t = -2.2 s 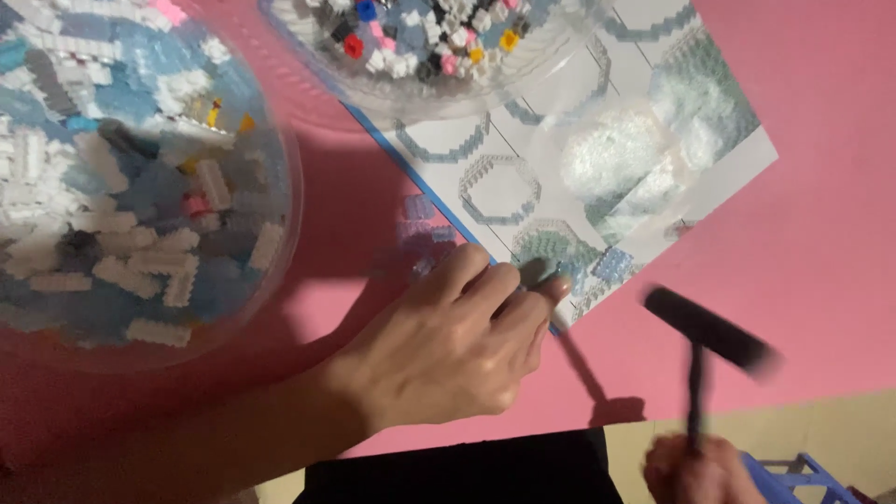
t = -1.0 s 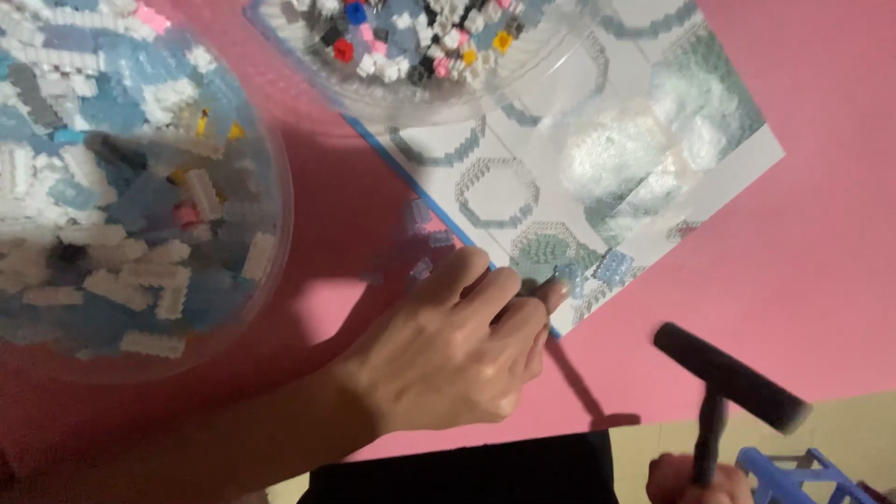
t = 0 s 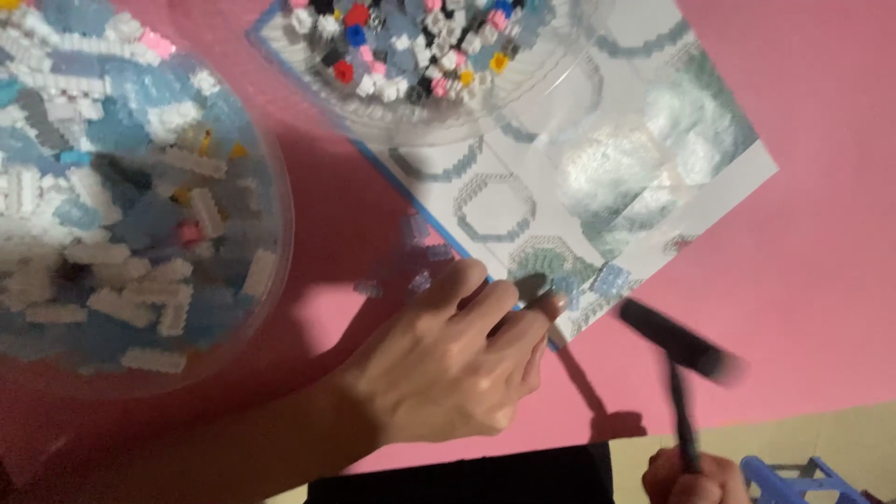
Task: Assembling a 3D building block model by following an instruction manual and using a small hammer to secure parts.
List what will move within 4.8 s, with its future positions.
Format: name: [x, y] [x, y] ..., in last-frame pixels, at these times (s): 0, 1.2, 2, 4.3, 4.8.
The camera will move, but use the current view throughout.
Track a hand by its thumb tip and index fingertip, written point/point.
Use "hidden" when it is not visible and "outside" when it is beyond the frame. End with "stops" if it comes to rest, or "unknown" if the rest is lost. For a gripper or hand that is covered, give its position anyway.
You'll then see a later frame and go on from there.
small black hammer: [678, 385] hidden [641, 353] [713, 399] [787, 317]
translucent blue block piece: [564, 291] [567, 291] [565, 289] [550, 319] [560, 348]
left hand: [548, 332]/[559, 285] [554, 327]/[550, 300] [552, 333]/[553, 295] [552, 327]/[547, 296] [596, 346]/[549, 338]

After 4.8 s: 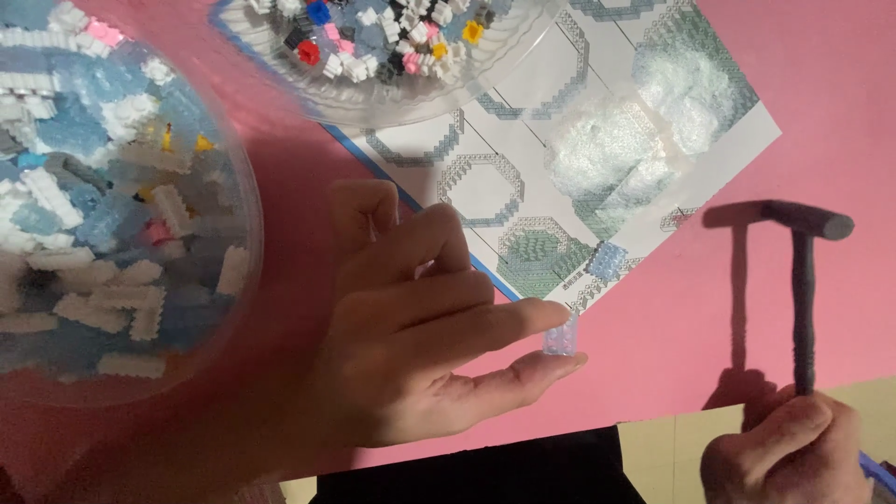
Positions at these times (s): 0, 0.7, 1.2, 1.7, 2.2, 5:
small black hammer: [804, 294] [793, 248] stops
translucent blue block piece: [560, 336] [594, 448] [590, 476] [584, 422] [578, 372] hidden
left hand: [599, 333]/[547, 326] [601, 486]/[610, 428] [587, 492]/[624, 412] [578, 439]/[591, 378] [586, 385]/[586, 356] unknown
right hand: [785, 390]/[769, 412] [760, 409]/[826, 395] [573, 439]/[587, 440] [560, 420]/[563, 397] [573, 395]/[599, 366] [596, 276]/[570, 268]

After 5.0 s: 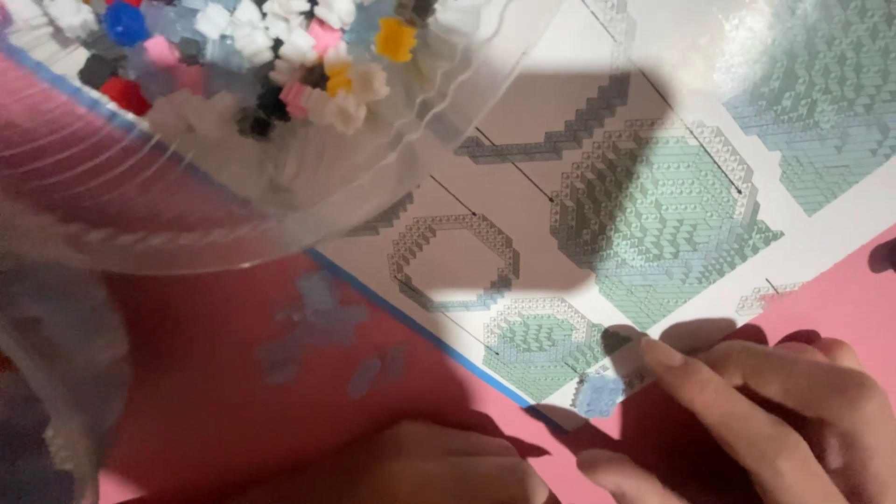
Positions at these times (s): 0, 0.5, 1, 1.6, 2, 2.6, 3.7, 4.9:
translucent blue block piece: [598, 393] [649, 462] outside outside outside outside outside [625, 470]
right hand: [638, 382]/[599, 392] [614, 454]/[667, 462] outside outside outside outside outside [620, 472]/[673, 481]

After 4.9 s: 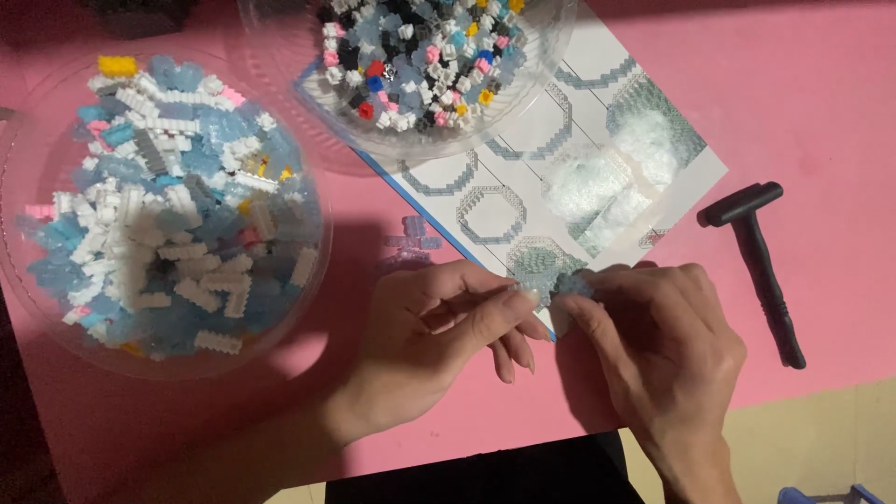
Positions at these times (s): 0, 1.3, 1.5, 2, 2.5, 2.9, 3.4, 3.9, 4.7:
translucent blue block piece: [533, 298] [554, 304] [557, 304] [568, 302] [563, 322] [564, 323] [563, 326] [560, 325] [555, 312]
translucent blue block piece: [573, 286] [640, 319] [629, 305] [615, 296] [602, 312] [588, 319] [584, 319] [619, 307] [605, 307]
left hand: [531, 296]/[538, 331] [554, 309]/[583, 287] [582, 323]/[571, 294] [573, 316]/[581, 295] [563, 304]/[584, 303] [564, 307]/[577, 304] [562, 305]/[576, 307] [555, 309]/[569, 307] [552, 294]/[568, 290]
right hand: [571, 295]/[597, 291] [632, 335]/[638, 303] [642, 314]/[625, 284] [627, 305]/[627, 284] [619, 315]/[610, 306] [610, 320]/[597, 313] [604, 317]/[593, 311] [632, 317]/[615, 303] [618, 318]/[600, 302]

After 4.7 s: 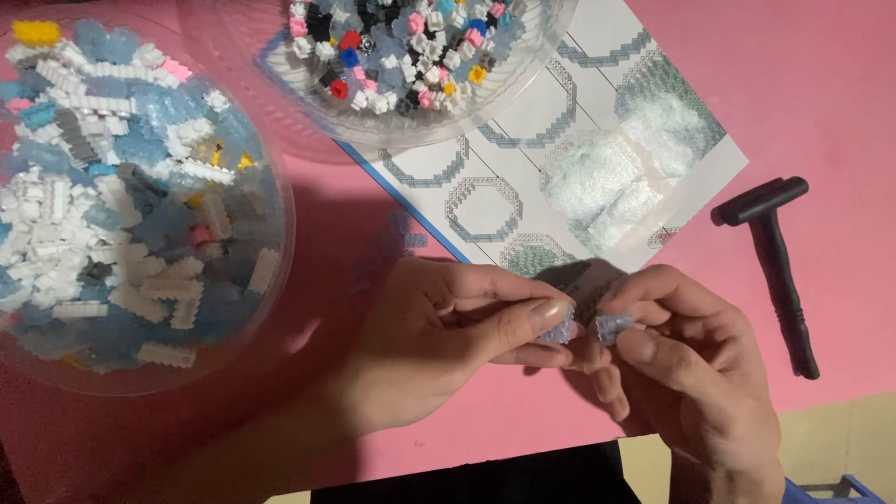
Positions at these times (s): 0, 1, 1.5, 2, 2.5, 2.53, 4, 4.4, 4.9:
translucent blue block piece: [557, 329] [560, 352] [555, 352] [556, 352] [553, 352] [552, 351] [559, 361] stops
translucent blue block piece: [613, 328] [596, 344] [585, 343] stops
left hand: [554, 310]/[571, 303] [557, 333]/[569, 324] [555, 329]/[571, 322] [554, 331]/[569, 322] [554, 330]/[572, 327] [553, 331]/[572, 326] [551, 342]/[569, 332] [553, 338]/[572, 328] [549, 336]/[567, 322]
right hand: [628, 341]/[608, 321] [609, 352]/[591, 335] [602, 348]/[580, 334] [601, 347]/[579, 336] [597, 345]/[580, 336] [596, 345]/[579, 337] [603, 353]/[587, 356] [602, 356]/[584, 353] [600, 349]/[593, 345]

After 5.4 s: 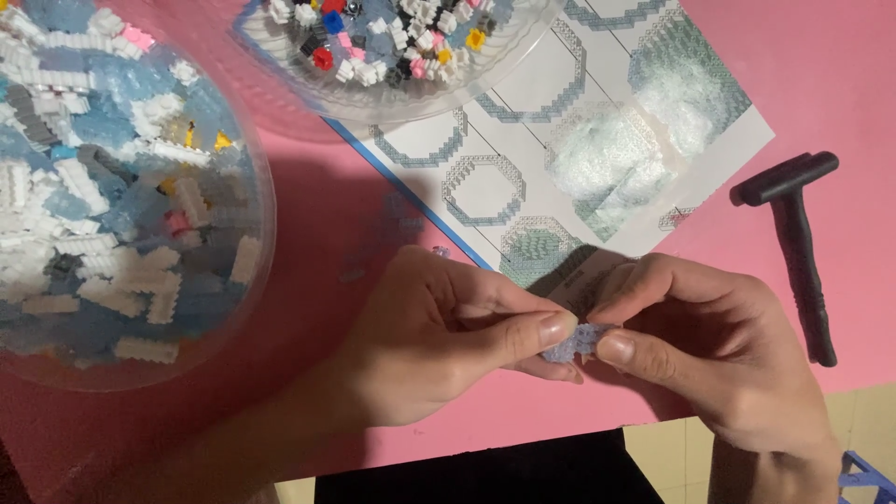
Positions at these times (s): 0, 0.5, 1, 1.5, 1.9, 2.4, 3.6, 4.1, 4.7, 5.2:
small black hammer: [799, 249] [799, 249] [799, 249] [799, 249] [801, 253] [732, 338] [691, 328] [675, 330] [855, 173] [823, 140]
translucent blue block piece: [559, 347] [557, 347] [585, 336] [601, 264] [598, 257] [607, 256] [601, 253] [589, 271] [579, 311] [545, 329]
translucent blue block piece: [588, 337] [580, 336] [608, 334] [617, 262] [627, 265] [630, 262] [617, 258] [603, 272] [600, 297] [546, 308]
left hand: [556, 326]/[574, 314] [555, 325]/[572, 321] [585, 337]/[580, 290] [588, 336]/[599, 268] [588, 335]/[589, 260] [596, 350]/[601, 248] [590, 346]/[582, 268] [581, 320]/[582, 270] [562, 309]/[580, 274] [565, 366]/[512, 329]
right hand: [603, 343]/[595, 338] [592, 337]/[596, 345] [621, 345]/[623, 344] [642, 268]/[645, 257] [802, 306]/[847, 283] [769, 430]/[729, 416] [743, 415]/[693, 401] [735, 413]/[682, 401] [873, 252]/[863, 258] [530, 348]/[601, 295]

